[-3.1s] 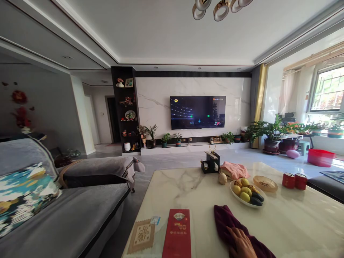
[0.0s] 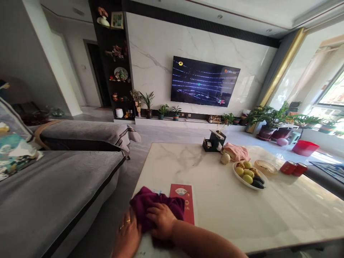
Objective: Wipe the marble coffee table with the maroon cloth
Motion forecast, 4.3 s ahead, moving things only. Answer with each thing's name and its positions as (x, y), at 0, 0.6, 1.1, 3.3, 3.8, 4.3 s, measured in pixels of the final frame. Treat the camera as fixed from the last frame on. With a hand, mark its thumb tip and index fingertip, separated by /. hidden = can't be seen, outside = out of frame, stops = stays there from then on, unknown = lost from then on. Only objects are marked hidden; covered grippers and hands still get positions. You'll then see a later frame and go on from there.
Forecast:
maroon cloth: (156, 209) (194, 178) (252, 200) (239, 198) (244, 200) (209, 206)
left hand: (134, 222)/(133, 212) (137, 219)/(132, 209) (138, 215)/(132, 208) unknown
right hand: (149, 234)/(144, 216) (185, 179)/(184, 172) (245, 199)/(241, 190) (228, 197)/(227, 187) (234, 201)/(231, 191) (203, 219)/(194, 203)

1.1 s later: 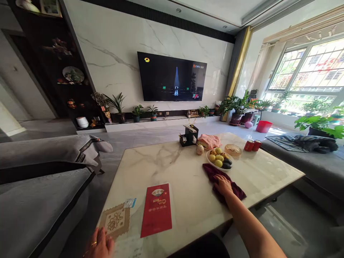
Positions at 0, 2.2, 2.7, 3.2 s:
maroon cloth: (223, 182) (213, 183) (217, 184) (185, 199)
right hand: (217, 183)/(214, 176) (203, 186)/(203, 177) (209, 188)/(206, 179) (181, 213)/(172, 201)

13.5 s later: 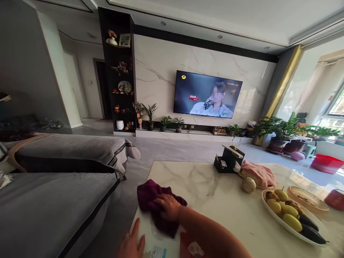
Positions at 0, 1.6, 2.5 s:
maroon cloth: (160, 206) (209, 171) (231, 181)
left hand: (139, 234)/(137, 219) (137, 238)/(133, 224) (138, 233)/(132, 222)
right hand: (159, 216)/(151, 201) (208, 168)/(208, 167) (231, 176)/(232, 175)

